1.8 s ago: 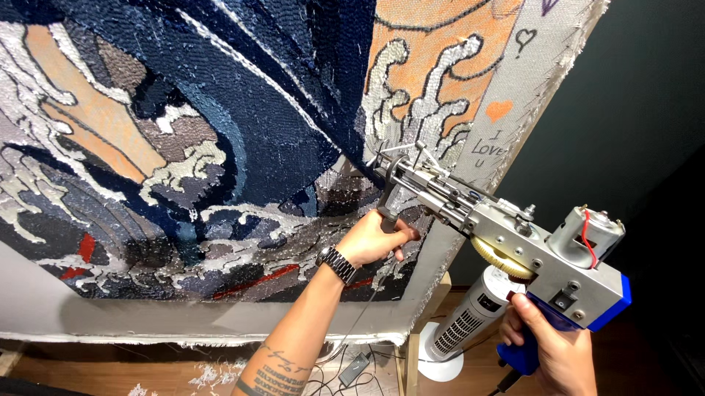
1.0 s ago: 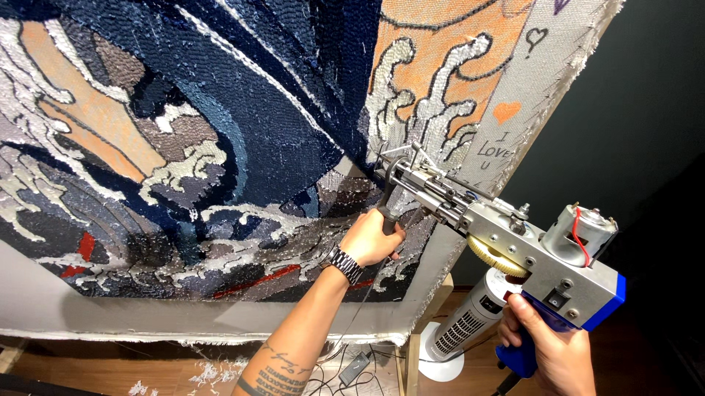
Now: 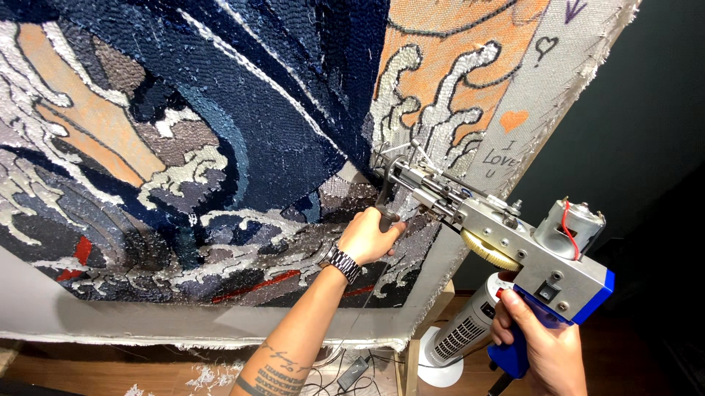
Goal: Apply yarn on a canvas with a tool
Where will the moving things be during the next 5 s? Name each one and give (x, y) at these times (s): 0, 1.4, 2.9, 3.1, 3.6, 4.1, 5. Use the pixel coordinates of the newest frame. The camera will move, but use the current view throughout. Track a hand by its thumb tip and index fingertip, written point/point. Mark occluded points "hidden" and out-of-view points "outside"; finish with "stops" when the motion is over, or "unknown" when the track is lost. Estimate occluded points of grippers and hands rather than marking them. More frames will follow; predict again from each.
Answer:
silver and blue tufting gun: (502, 236) (474, 236) (485, 230) (483, 231) (483, 222) (484, 226) (515, 238)
left hand: (402, 224)/(394, 235) (390, 202)/(363, 221) (395, 202)/(386, 224) (393, 203)/(383, 222) (393, 194)/(379, 215) (393, 194)/(382, 216) (420, 211)/(426, 210)
right hand: (505, 293)/(506, 301) (472, 282)/(463, 277) (486, 277)/(474, 273) (484, 277)/(477, 277) (485, 272)/(481, 274) (486, 273)/(500, 275) (522, 292)/(522, 305)

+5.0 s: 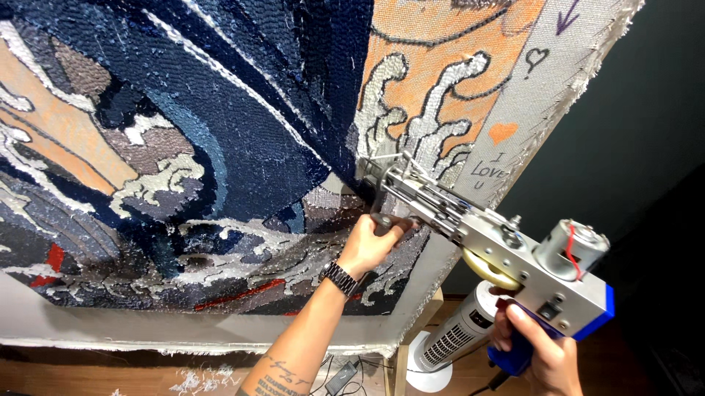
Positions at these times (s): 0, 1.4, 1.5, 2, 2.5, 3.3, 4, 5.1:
silver and blue tufting gun: (503, 253) (492, 244) (488, 239) (465, 236) (464, 236) (507, 251) (516, 262) (499, 258)
left hand: (407, 222)/(413, 220) (402, 231)/(400, 236) (405, 225)/(396, 239) (405, 211)/(398, 203) (406, 212)/(396, 200) (410, 219)/(415, 226) (407, 230)/(411, 241) (399, 238)/(389, 216)
right hand: (510, 309)/(510, 323) (503, 301)/(497, 306) (498, 298)/(482, 288) (462, 294)/(472, 306) (462, 293)/(460, 295) (510, 314)/(498, 307) (524, 325)/(519, 311) (512, 320)/(507, 330)

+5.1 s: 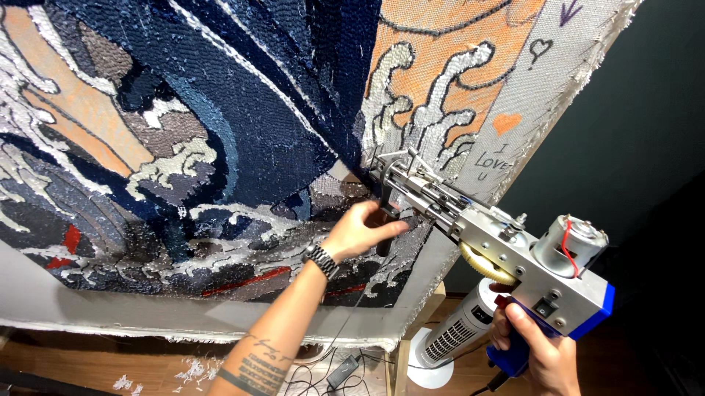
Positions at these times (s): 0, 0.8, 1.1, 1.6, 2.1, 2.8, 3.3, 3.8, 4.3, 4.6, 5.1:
silver and blue tufting gun: (500, 247) (489, 238) (487, 235) (486, 234) (482, 232) (467, 232) (492, 244) (482, 240) (459, 232) (463, 236) (468, 234)
left hand: (403, 225)/(394, 206) (412, 227)/(409, 229) (411, 225)/(405, 232) (406, 229)/(396, 236) (414, 221)/(406, 214) (411, 213)/(404, 209) (418, 222)/(416, 222) (415, 220)/(411, 219) (409, 210)/(404, 206) stops
right hand: (512, 308)/(507, 318) (500, 296)/(492, 289) (497, 292)/(485, 277) (496, 290)/(487, 283) (489, 287)/(478, 274) (466, 284)/(474, 283) (497, 301)/(502, 314) (485, 295)/(482, 296) (460, 283)/(479, 290) (460, 289)/(468, 294) (466, 289)/(460, 283)

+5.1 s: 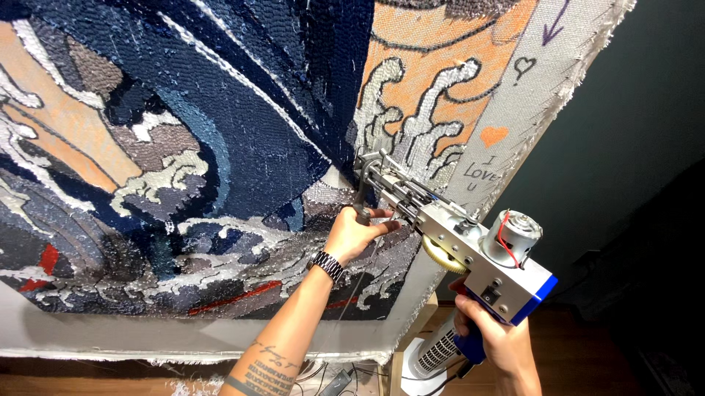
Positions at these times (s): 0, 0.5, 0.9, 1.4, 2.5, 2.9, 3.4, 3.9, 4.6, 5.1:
silver and blue tufting gun: (457, 242) (461, 244) (469, 236) (475, 233) (480, 226) (507, 237) (511, 248) (494, 244) (480, 240) (464, 239)
left hand: (399, 224)/(392, 221) (401, 224)/(393, 219) (404, 223)/(395, 221) (407, 222)/(400, 219) (410, 211)/(404, 204) (407, 219)/(409, 229) (415, 240)/(401, 251) (397, 244)/(390, 255) (405, 234)/(398, 239) (403, 221)/(396, 214)
right hand: (458, 297)/(452, 291) (464, 298)/(457, 288) (473, 291)/(464, 282) (481, 290)/(465, 271) (487, 280)/(474, 263) (515, 297)/(494, 275) (527, 309)/(504, 286) (510, 304)/(491, 286) (495, 297)/(482, 283) (474, 294)/(476, 291)

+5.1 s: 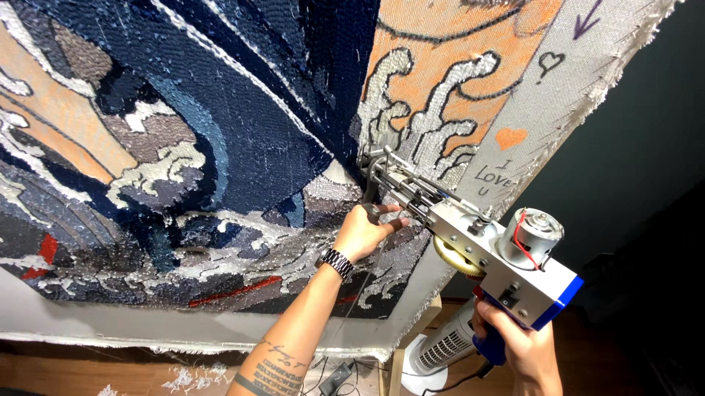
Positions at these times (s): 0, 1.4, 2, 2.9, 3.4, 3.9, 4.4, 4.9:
silver and blue tufting gun: (471, 244) (485, 238) (489, 237) (473, 240) (478, 235) (478, 235) (477, 233) (479, 229)
left hand: (408, 222)/(401, 214) (414, 226)/(403, 217) (415, 226)/(404, 218) (411, 221)/(403, 222) (406, 222)/(392, 224) (383, 217)/(357, 238) (382, 215)/(357, 235) (383, 208)/(357, 230)
right hand: (480, 303)/(482, 300) (499, 300)/(494, 274) (502, 298)/(495, 275) (487, 300)/(493, 302) (493, 290)/(497, 299) (486, 289)/(472, 283) (484, 287)/(475, 287) (485, 281)/(477, 282)

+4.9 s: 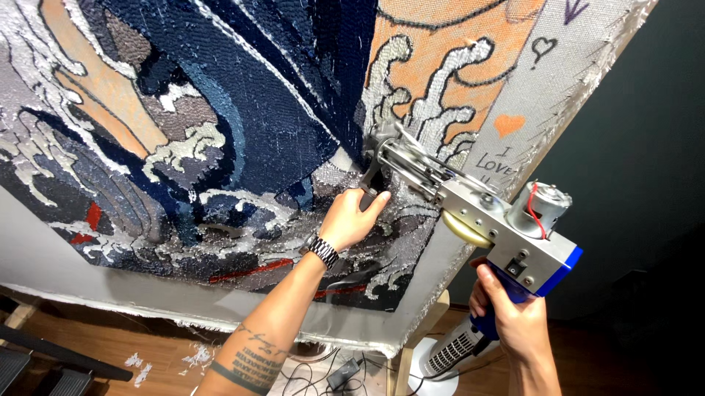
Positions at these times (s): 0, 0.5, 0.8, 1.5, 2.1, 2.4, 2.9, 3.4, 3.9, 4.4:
silver and blue tufting gun: (479, 217) (484, 213) (491, 218) (526, 241) (502, 236) (496, 231) (486, 225) (478, 225) (480, 223) (486, 214)
left hand: (388, 193)/(362, 213) (391, 188)/(364, 210) (409, 202)/(408, 185) (426, 230)/(412, 241) (407, 236)/(406, 242) (404, 235)/(403, 238) (409, 225)/(396, 228) (406, 213)/(399, 212) (410, 215)/(397, 203) (412, 202)/(398, 194)
right hand: (481, 268)/(474, 269) (485, 267)/(478, 268) (494, 271)/(499, 280) (529, 300)/(526, 290) (508, 295)/(498, 279) (502, 287)/(492, 273) (489, 278)/(481, 273) (477, 275)/(489, 285) (479, 277)/(489, 280) (486, 265)/(485, 265)

